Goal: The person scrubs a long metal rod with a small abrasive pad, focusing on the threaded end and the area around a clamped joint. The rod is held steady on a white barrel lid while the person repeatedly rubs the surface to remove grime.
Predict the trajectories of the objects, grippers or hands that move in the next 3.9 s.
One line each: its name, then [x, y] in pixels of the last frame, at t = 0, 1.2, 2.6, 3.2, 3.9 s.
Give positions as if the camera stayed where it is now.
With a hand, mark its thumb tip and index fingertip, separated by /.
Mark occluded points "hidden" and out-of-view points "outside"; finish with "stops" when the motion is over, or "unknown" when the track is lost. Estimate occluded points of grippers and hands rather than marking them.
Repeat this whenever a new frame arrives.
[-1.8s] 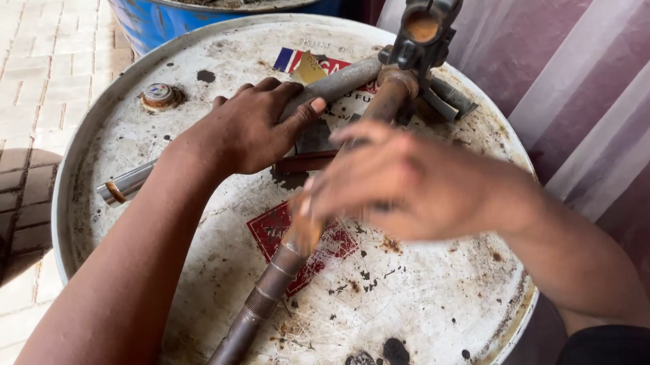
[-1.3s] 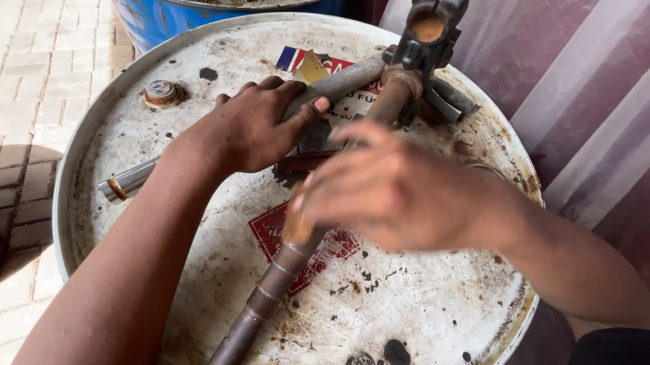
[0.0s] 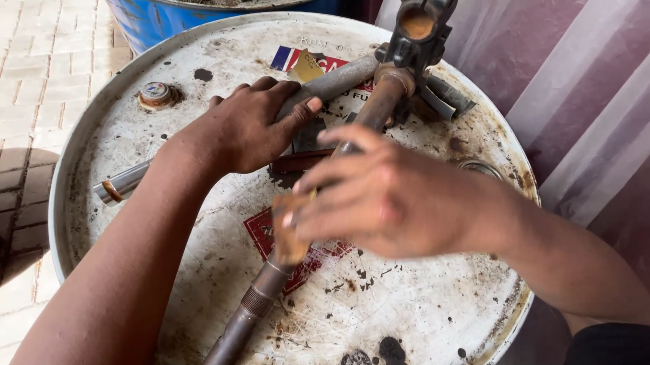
small orange-brown abrasive pad: [289, 231] [292, 242] [286, 239] [331, 143] [336, 136]
right hand: [320, 233]/[291, 258] [327, 260]/[291, 267] [311, 253]/[286, 259] [366, 118]/[329, 151] [372, 121]/[337, 149]

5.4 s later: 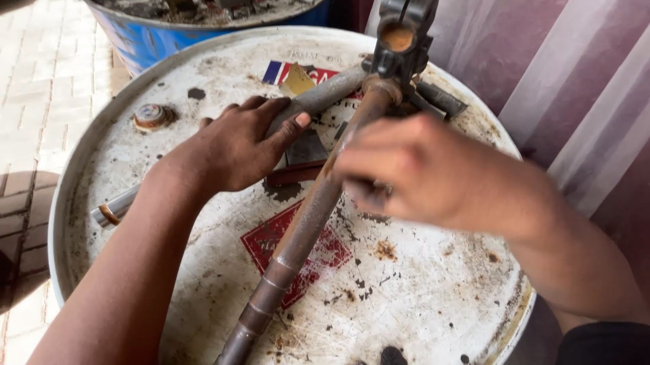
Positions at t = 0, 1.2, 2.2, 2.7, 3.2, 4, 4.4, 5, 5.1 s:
small orange-brown abrasive pad: [338, 157] [333, 174] [336, 165] [321, 186] [334, 165] [292, 242] hidden hidden hidden
right hand: [347, 191]/[364, 202] [349, 196]/[366, 205] [346, 185]/[348, 192] [342, 207]/[343, 212] [342, 186]/[344, 190] [297, 263]/[299, 267] [286, 276]/[284, 269] [329, 191]/[293, 192] [307, 217]/[294, 217]

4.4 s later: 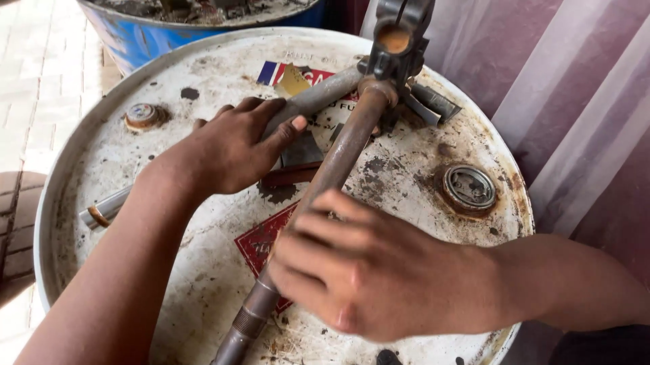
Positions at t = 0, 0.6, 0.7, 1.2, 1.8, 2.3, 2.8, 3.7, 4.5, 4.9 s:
small orange-brown abrasive pad: hidden hidden hidden [273, 253] [279, 242] [267, 266] [282, 221] [287, 221] [273, 270] [280, 262]
right hand: [279, 276]/[277, 270] [323, 191]/[286, 192] [300, 217]/[287, 217] [306, 230]/[267, 258] [297, 230]/[279, 244] [292, 237]/[266, 271] [308, 201]/[280, 223] [320, 200]/[286, 224] [302, 258]/[268, 279] [307, 246]/[271, 276]

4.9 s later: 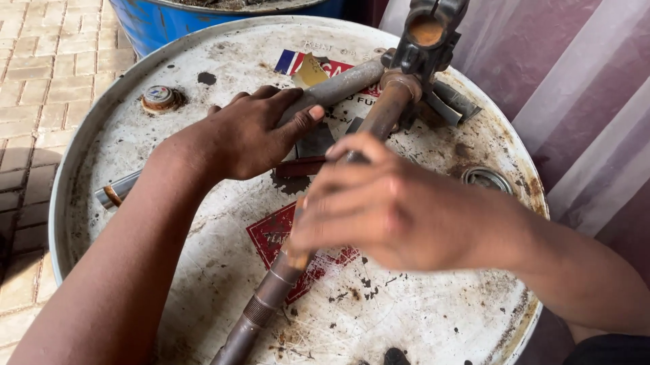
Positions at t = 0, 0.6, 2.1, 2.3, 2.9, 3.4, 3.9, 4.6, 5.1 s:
small orange-brown abrasive pad: [299, 248] [298, 246] [295, 244] [312, 192] [310, 215] [309, 206] [314, 202] [325, 190] [326, 178]
right hand: [325, 235]/[290, 262] [323, 246]/[290, 263] [322, 242]/[293, 252] [344, 184]/[311, 186] [342, 196]/[306, 219] [335, 191]/[309, 213] [346, 182]/[309, 200] [363, 171]/[328, 200] [367, 157]/[332, 188]

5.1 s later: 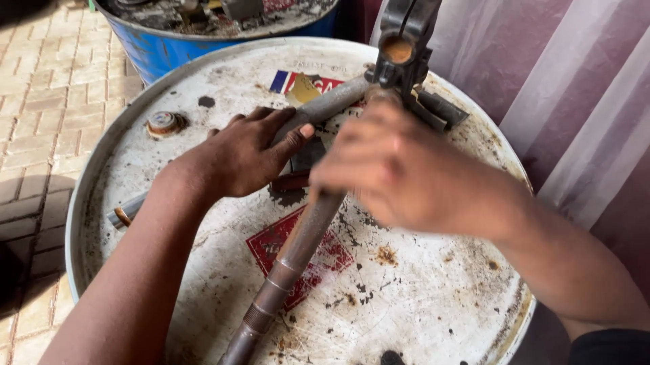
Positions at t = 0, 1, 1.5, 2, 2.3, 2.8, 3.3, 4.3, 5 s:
small orange-brown abrasive pad: [314, 191] [313, 181] [314, 197] [320, 163] [320, 176] [321, 171] [313, 200] [319, 168] [336, 136]
right hand: [351, 170]/[320, 200] [331, 197]/[314, 181] [331, 217]/[316, 211] [331, 175]/[323, 166] [333, 198]/[323, 196] [337, 189]/[325, 187] [328, 216]/[320, 217] [332, 182]/[322, 177] [346, 152]/[341, 144]

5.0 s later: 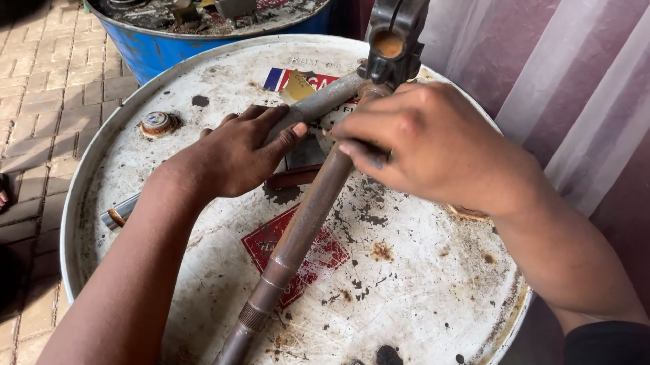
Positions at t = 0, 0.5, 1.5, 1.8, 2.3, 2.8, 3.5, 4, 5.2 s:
small orange-brown abrasive pad: [329, 134] [310, 178] [336, 130] [338, 128] [352, 102] [349, 107] [340, 126] [324, 157] [326, 134]
right hand: [339, 149]/[334, 141] [324, 195]/[313, 187] [346, 145]/[336, 135] [351, 141]/[340, 129] [364, 115]/[355, 114] [356, 123]/[352, 114] [353, 137]/[341, 126] [338, 171]/[327, 157] [339, 147]/[331, 139]

